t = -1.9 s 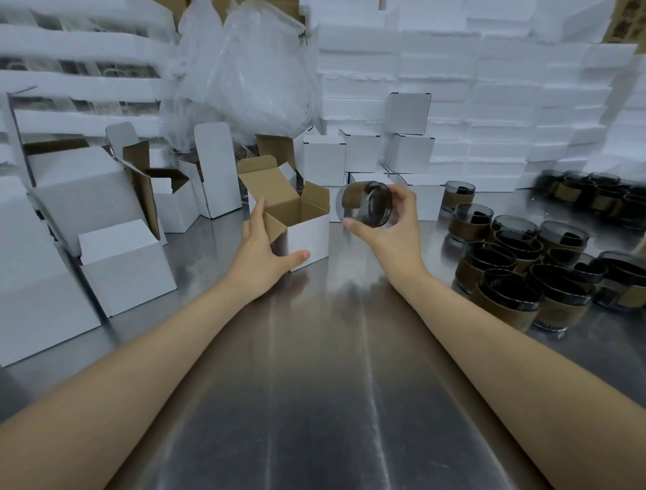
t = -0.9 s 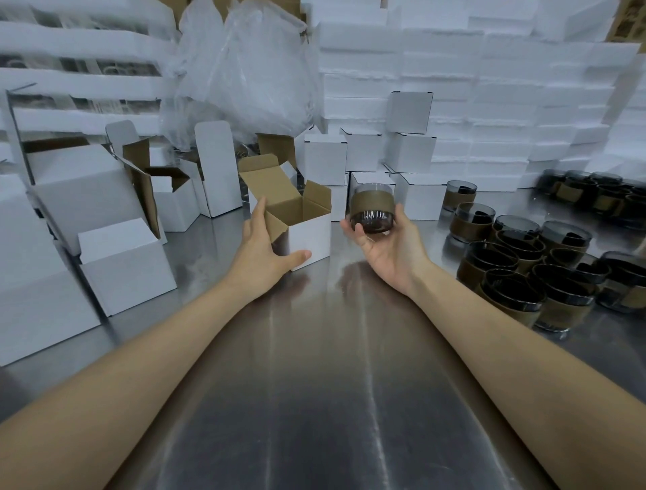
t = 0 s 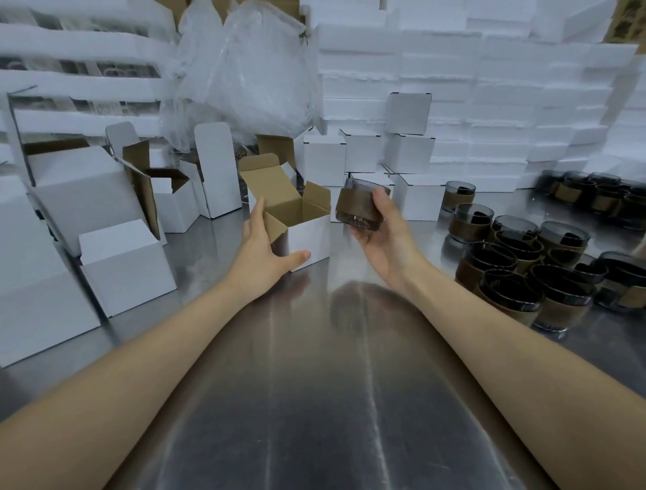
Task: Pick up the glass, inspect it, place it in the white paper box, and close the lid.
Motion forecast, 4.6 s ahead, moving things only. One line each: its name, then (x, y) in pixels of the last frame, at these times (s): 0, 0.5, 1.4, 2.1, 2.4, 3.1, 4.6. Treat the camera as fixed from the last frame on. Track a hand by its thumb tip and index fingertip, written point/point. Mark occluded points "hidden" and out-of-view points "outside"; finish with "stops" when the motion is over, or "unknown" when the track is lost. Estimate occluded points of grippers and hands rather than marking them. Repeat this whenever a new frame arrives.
smoked glass with brown sleeve: (360, 203) (346, 185) (331, 229) hidden hidden hidden hidden
small white paper box: (299, 230) (332, 248) (331, 248) (323, 252) (325, 251) (323, 251) (375, 220)
left hand: (308, 249)/(259, 193) (335, 272)/(302, 196) (327, 265)/(270, 199) (329, 262)/(315, 219) (332, 263)/(308, 214) (305, 226)/(308, 218) (311, 232)/(306, 217)
right hand: (372, 187)/(358, 188) (361, 169)/(359, 167) (375, 197)/(369, 180) (347, 220)/(338, 213) (347, 204)/(333, 208) (335, 228)/(319, 222) (349, 239)/(395, 201)

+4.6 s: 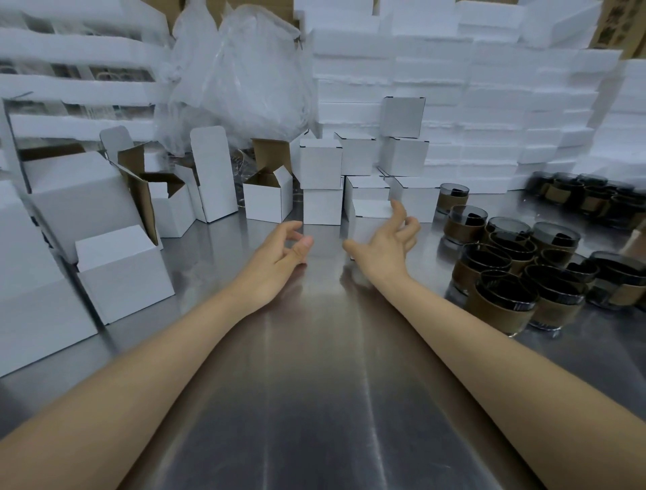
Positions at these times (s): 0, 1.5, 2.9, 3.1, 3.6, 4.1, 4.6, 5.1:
small white paper box: (371, 223) (364, 162) stops
small white paper box: (268, 195) (268, 195) (260, 202) (272, 214) (299, 233) (316, 218) (305, 221) (300, 231)
left hand: (309, 235)/(303, 221) (289, 234)/(301, 239) (248, 223)/(222, 208) (260, 211)/(219, 203) (265, 208)/(278, 217) (287, 244)/(295, 209) (261, 228)/(256, 199) (259, 228)/(248, 203)
right hand: (347, 242)/(391, 204) (356, 226)/(356, 236) (277, 211)/(276, 199) (281, 226)/(283, 219) (317, 222)/(307, 200) (331, 227)/(329, 196) (342, 216)/(340, 197) (336, 228)/(328, 237)

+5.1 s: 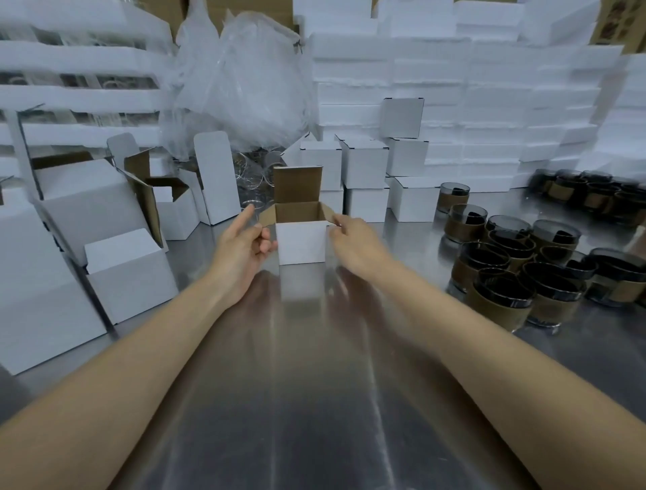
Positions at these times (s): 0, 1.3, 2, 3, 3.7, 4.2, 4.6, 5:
small white paper box: (301, 232) (277, 193) stops
smoked glass with brown sleeve: (500, 301) (376, 255) (350, 256) (294, 218) (307, 221) (304, 228) (304, 219) (315, 219)
smoked glass with brown sleeve: (479, 266) (343, 229) (336, 222) stops
smoked glass with brown sleeve: (510, 250) (373, 211) (374, 219) stops
smoked glass with brown sleeve: (551, 295) (421, 240) (412, 242) stops
left hand: (261, 229)/(250, 205) (260, 227)/(261, 208) (261, 221)/(262, 203) (307, 224)/(288, 199) (310, 242)/(302, 207) (299, 256)/(308, 245) (298, 243)/(303, 225) (306, 241)/(291, 220)
right hand: (336, 229)/(328, 238) (355, 215)/(357, 214) (330, 240)/(328, 230) (294, 247)/(301, 204) (304, 243)/(319, 193) (301, 247)/(311, 192) (299, 242)/(316, 192) (321, 241)/(319, 202)

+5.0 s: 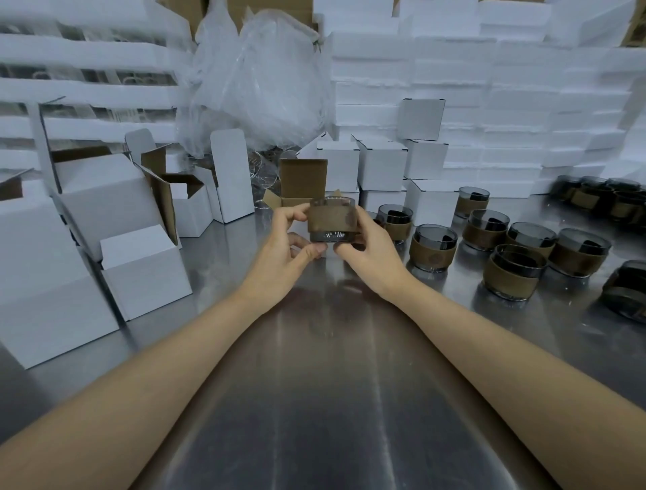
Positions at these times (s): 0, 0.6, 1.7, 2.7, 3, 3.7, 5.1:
small white paper box: (300, 196) (300, 196) (300, 196) (300, 196) (300, 196) (300, 196) (337, 257)
smoked glass with brown sleeve: (332, 220) (335, 225) (325, 220) (321, 229) (331, 216) (323, 214) hidden
left hand: (322, 243)/(307, 221) (333, 250)/(319, 202) (314, 242)/(304, 189) (315, 251)/(304, 196) (329, 243)/(314, 195) (308, 224)/(306, 200) (327, 244)/(330, 238)
right hand: (337, 243)/(336, 203) (320, 248)/(323, 222) (322, 235)/(341, 186) (313, 253)/(329, 205) (342, 219)/(342, 207) (345, 223)/(352, 237) (323, 224)/(327, 233)

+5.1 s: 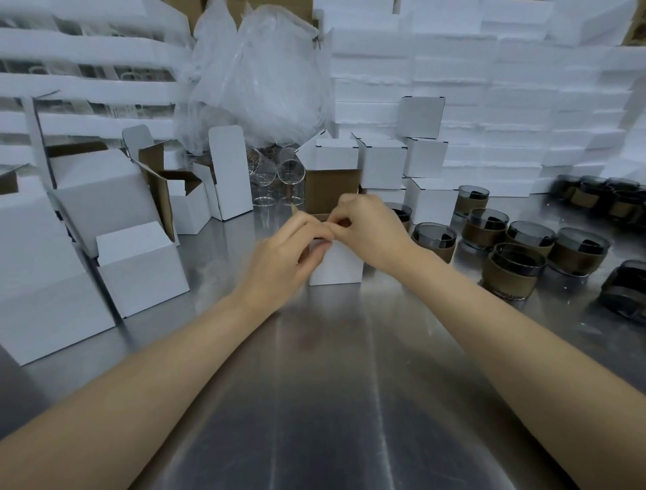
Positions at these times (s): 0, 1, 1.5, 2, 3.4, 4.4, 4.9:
small white paper box: (335, 255) (334, 251) (326, 254) (323, 254) (311, 233) (285, 189) (285, 189)
left hand: (325, 242)/(328, 236) (316, 221)/(308, 197) (302, 228)/(295, 192) (301, 215)/(321, 213) (292, 218)/(275, 207) (278, 239)/(284, 217) (239, 221)/(228, 216)
right hand: (321, 222)/(326, 230) (360, 207)/(355, 196) (340, 227)/(320, 210) (333, 212)/(331, 210) (343, 246)/(320, 221) (297, 236)/(297, 227) (238, 214)/(246, 207)

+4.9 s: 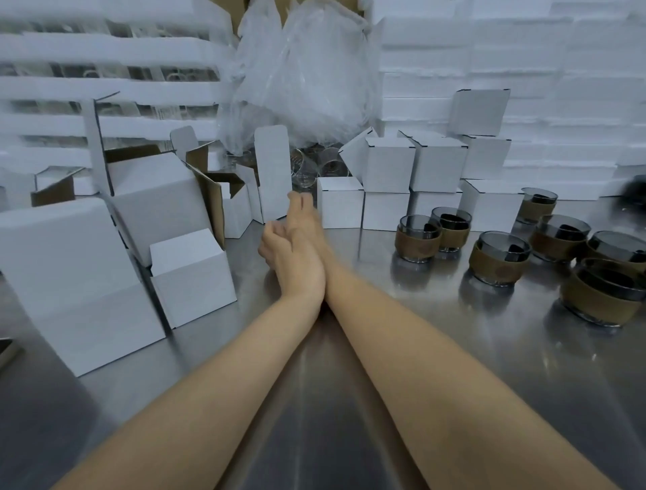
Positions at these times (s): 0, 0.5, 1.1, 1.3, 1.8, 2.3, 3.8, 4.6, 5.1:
small white paper box: (268, 184) (268, 181) (312, 233) (359, 252) (351, 253) (357, 252) (370, 266) (372, 266) (377, 265)
left hand: (287, 227)/(273, 221) (286, 229)/(275, 217) (253, 219)/(246, 220) (333, 201)/(341, 213) (354, 224)/(326, 196) (335, 214)/(317, 194) (333, 214)/(344, 205) (320, 228)/(333, 218) (343, 223)/(351, 211)
right hand: (285, 219)/(290, 211) (256, 210)/(294, 160) (307, 260)/(349, 195) (376, 270)/(378, 220) (375, 249)/(373, 235) (376, 259)/(380, 227) (405, 228)/(393, 227) (413, 226)/(394, 220) (398, 221)/(402, 216)

